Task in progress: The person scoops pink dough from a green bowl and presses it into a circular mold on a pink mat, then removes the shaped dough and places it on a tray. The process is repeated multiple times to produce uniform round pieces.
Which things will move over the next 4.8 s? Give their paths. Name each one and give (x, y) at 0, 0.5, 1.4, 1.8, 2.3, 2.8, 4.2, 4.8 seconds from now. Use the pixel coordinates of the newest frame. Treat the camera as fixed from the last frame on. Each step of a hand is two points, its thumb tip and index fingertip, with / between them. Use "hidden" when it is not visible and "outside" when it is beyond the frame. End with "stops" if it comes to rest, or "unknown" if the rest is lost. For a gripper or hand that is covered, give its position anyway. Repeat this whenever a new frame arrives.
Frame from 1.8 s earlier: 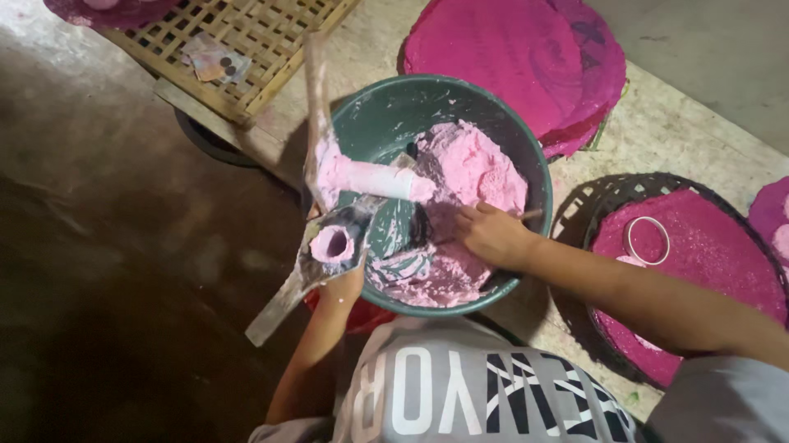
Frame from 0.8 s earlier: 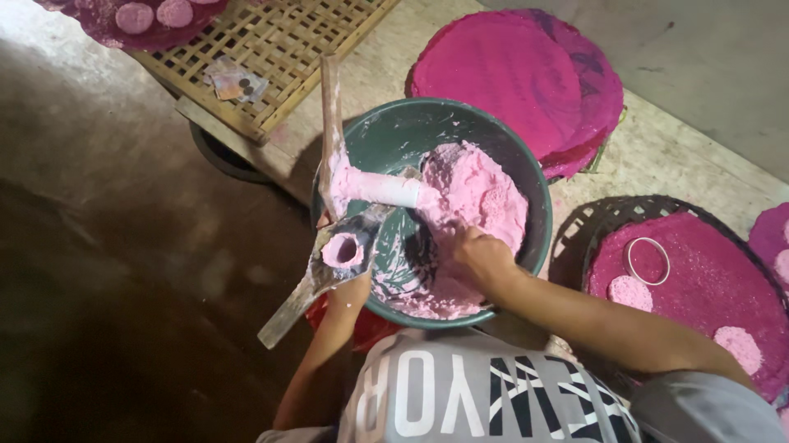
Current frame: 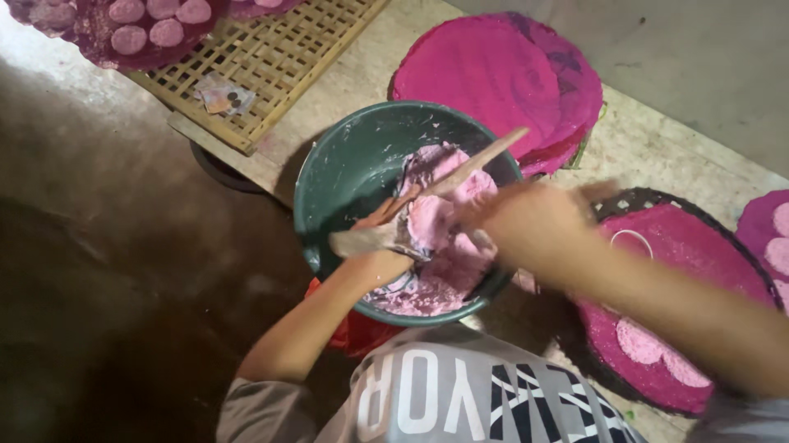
wooden press half with brass cylinder: (413, 234) (400, 230) (392, 221) (395, 222) (376, 227) (384, 241) (355, 204) (366, 186)
wooden press half with white plunger: (438, 187) (429, 179) (424, 156) (424, 164) (409, 173) (422, 181) (374, 121) (359, 115)
wooden-handled spoon: (512, 209) (514, 219) (542, 221) (500, 231) (537, 202) (539, 239) (428, 230) (443, 238)
left hand: (413, 244)/(416, 198) (406, 233)/(402, 188) (392, 220)/(381, 173) (402, 224)/(386, 167) (402, 230)/(397, 206) (399, 231)/(395, 189) (372, 181)/(350, 150) (380, 181)/(352, 141)
right hand: (494, 235)/(493, 220) (481, 249)/(456, 222) (522, 246)/(504, 221) (470, 240)/(462, 223) (511, 231)/(482, 207) (515, 263)/(484, 226) (439, 240)/(428, 206) (448, 242)/(437, 215)

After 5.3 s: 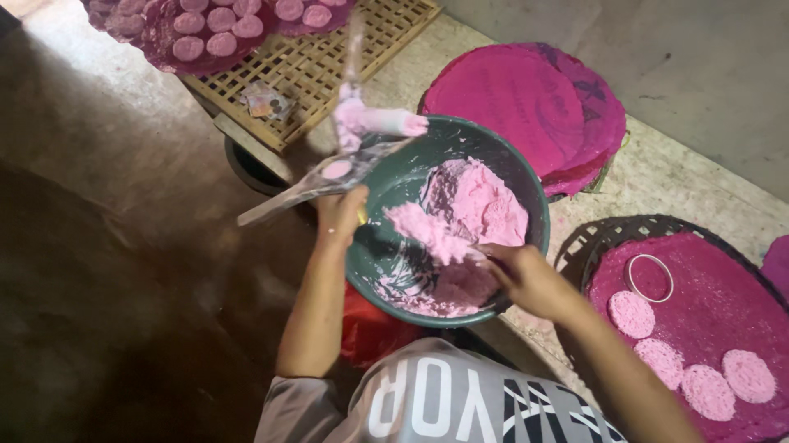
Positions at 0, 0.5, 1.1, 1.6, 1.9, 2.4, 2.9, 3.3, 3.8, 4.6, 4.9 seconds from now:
wooden press half with brass cylinder: (337, 172) (474, 276) (568, 345) (655, 332) outside (695, 340) (670, 328) (645, 303) (641, 307) (635, 301) (632, 297)
wooden press half with white plunger: (350, 117) (592, 234) (673, 370) (707, 367) outside (760, 373) (730, 322) (676, 289) (663, 294) (665, 292) (658, 286)
black basket tray lined with pink mat: (690, 330) (690, 330) (690, 330) (690, 330) (652, 323) (642, 316) (642, 325) stops
left hand: (364, 188)/(360, 178) (487, 316)/(505, 291) (575, 383)/(593, 345) (634, 335)/(660, 291) (571, 249)/(568, 233) (577, 307)/(550, 257) (640, 231)/(677, 218) (591, 210)/(608, 208) (583, 216)/(597, 218) (589, 211)/(608, 212) (587, 202)/(604, 205)
right hand: (483, 266)/(472, 249) (632, 234)/(600, 182) (659, 392)/(686, 374) outside/(676, 398) outside/(754, 396) (757, 429)/(691, 386) (760, 365)/(687, 380) (720, 319)/(672, 352) (698, 317)/(685, 375) (690, 318)/(685, 369) (684, 312)/(672, 352)

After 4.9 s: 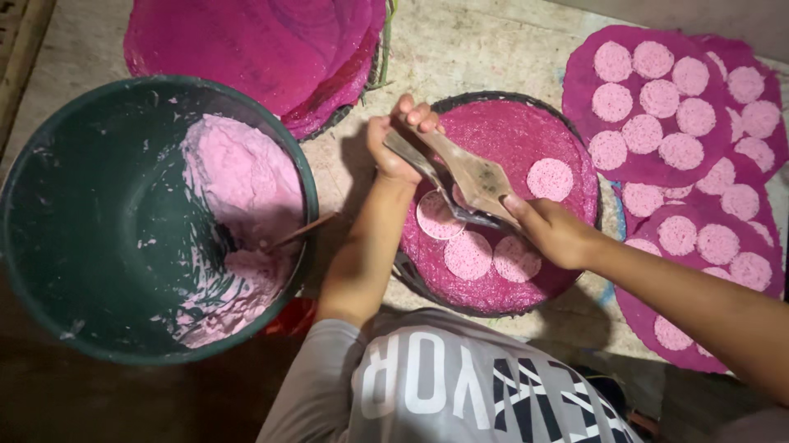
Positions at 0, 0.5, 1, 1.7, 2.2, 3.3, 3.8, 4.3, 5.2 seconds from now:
wooden press half with brass cylinder: (461, 203) (506, 205) (642, 234) (479, 208) (451, 178) (453, 162) (457, 152) (530, 141) (682, 262)
wooden press half with white plunger: (481, 181) (556, 225) (693, 261) (502, 182) (455, 154) (462, 142) (470, 134) (557, 138) (719, 274)
thin white ring mold: (440, 215) (440, 215) (457, 176) (447, 178) (447, 178) (447, 178) (447, 178) (447, 168) (505, 195)
left hand: (383, 112)/(401, 109) (438, 217)/(436, 158) (446, 205)/(433, 134) (386, 104)/(435, 103) (355, 103)/(371, 117) (370, 78)/(384, 93) (394, 96)/(424, 105) (418, 181)/(429, 152) (502, 221)/(503, 171)
right hand: (509, 199)/(515, 234) (575, 273)/(529, 251) (676, 317)/(619, 262) (534, 195)/(525, 239) (488, 162)/(508, 203) (495, 147)/(503, 172) (505, 148)/(509, 170) (568, 176)/(534, 195) (694, 311)/(644, 282)

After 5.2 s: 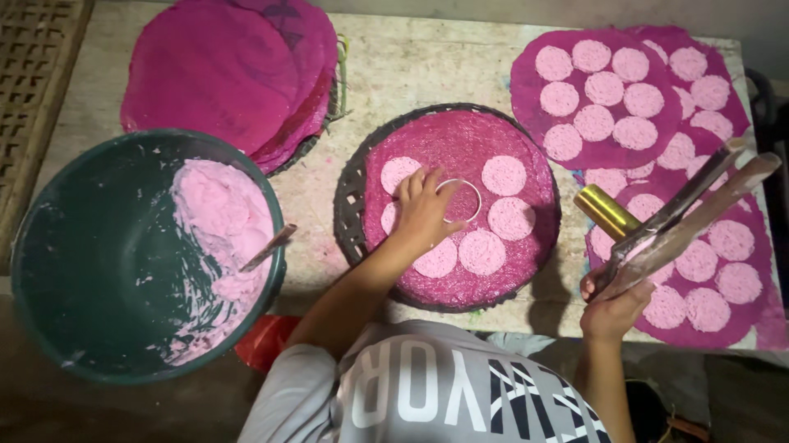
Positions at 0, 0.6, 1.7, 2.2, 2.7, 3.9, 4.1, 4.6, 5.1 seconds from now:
wooden press half with brass cylinder: (635, 240) (319, 308) (111, 361) (99, 322) (161, 290) (133, 292) (149, 291) (129, 294) (136, 290)
wooden press half with white plunger: (672, 246) (349, 324) (188, 282) (89, 247) (157, 238) (129, 229) (144, 231) (127, 229) (131, 222)
wooden-handled spoon: (259, 257) (259, 257) (259, 257) (309, 257) (214, 255) (188, 254) (193, 275) (147, 270) (184, 259)
thin white ring mold: (457, 202) (422, 239) stops
left hand: (461, 227)/(453, 181) (354, 307)/(358, 269) (126, 378)/(160, 340) (134, 316)/(112, 299) (171, 285)/(146, 250) (148, 292)/(96, 253) (148, 288)/(103, 253) (157, 296)/(112, 262) (159, 289)/(116, 254)
right hand: (654, 286)/(608, 267) (398, 356)/(418, 297) (212, 244)/(181, 235) (303, 267)/(302, 260) (182, 300)/(184, 280) (167, 293)/(148, 278) (160, 310)/(140, 294) (115, 308)/(84, 301) (144, 302)/(125, 288)

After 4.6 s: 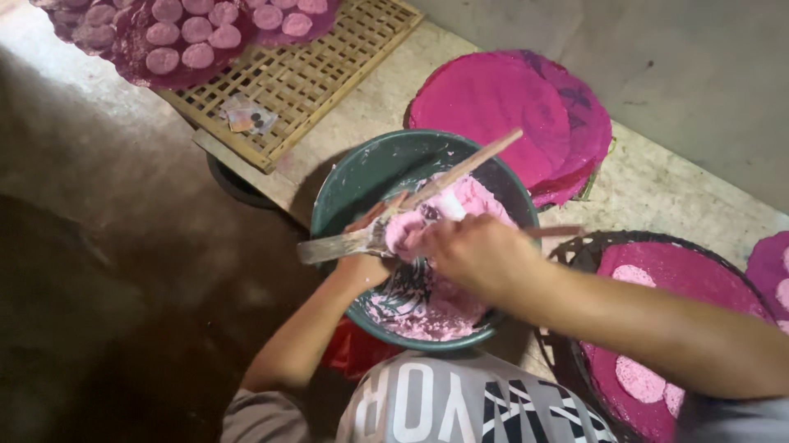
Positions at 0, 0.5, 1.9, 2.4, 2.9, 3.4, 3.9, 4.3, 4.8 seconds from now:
wooden press half with brass cylinder: (399, 235) (401, 234) (365, 186) (521, 311) (685, 407) outside (726, 395) (707, 351) (658, 334)
wooden press half with white plunger: (434, 188) (436, 184) (403, 116) (705, 348) (755, 426) outside outside (744, 331) (679, 317)
wooden-handled spoon: (493, 237) (498, 241) (496, 272) (494, 262) stops
thin white ring mold: (683, 344) (683, 344) (683, 344) (683, 344) (683, 344) (658, 332) (637, 332) stops
left hand: (412, 248)/(409, 206) (415, 244)/(408, 200) (394, 213)/(394, 198) (539, 340)/(543, 317) (685, 423)/(700, 403) (635, 323)/(656, 306) (693, 288)/(741, 279) (642, 247)/(657, 241) (592, 233)/(605, 237)
right hand: (455, 251)/(433, 231) (454, 255)/(440, 236) (492, 275)/(494, 238) (679, 367)/(731, 300) outside/(784, 395) outside/(761, 442) outside outside/(743, 400) (726, 338)/(707, 396)

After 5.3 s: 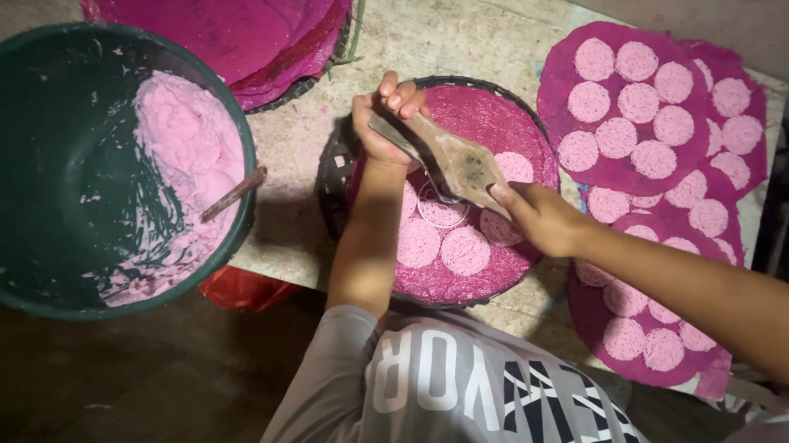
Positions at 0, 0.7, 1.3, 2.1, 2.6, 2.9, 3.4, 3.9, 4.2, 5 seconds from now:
wooden press half with brass cylinder: (451, 191) (455, 193) (507, 199) (608, 220) (583, 201) (497, 188) (460, 165) (461, 147) (469, 166) (481, 142)
wooden press half with white plunger: (466, 167) (475, 170) (558, 221) (657, 235) (625, 213) (523, 167) (467, 140) (472, 126) (480, 145) (498, 126)
thin white ring mold: (443, 204) (443, 204) (443, 204) (471, 158) (468, 158) (458, 164) stops
left hand: (375, 95)/(386, 97) (379, 100)/(396, 98) (443, 203)/(437, 153) (469, 192)/(468, 115) (481, 146)/(471, 102) (408, 74)/(457, 80) (366, 79)/(387, 98) (375, 57)/(391, 76) (387, 73)/(403, 90) (411, 65)/(447, 80)
right hand: (499, 187)/(502, 215) (508, 186)/(515, 228) (588, 269)/(533, 245) (651, 296)/(590, 251) (633, 264)/(576, 238) (556, 179)/(541, 221) (504, 144)/(517, 186) (505, 136)/(515, 161) (512, 144)/(525, 184) (535, 134)/(536, 170)

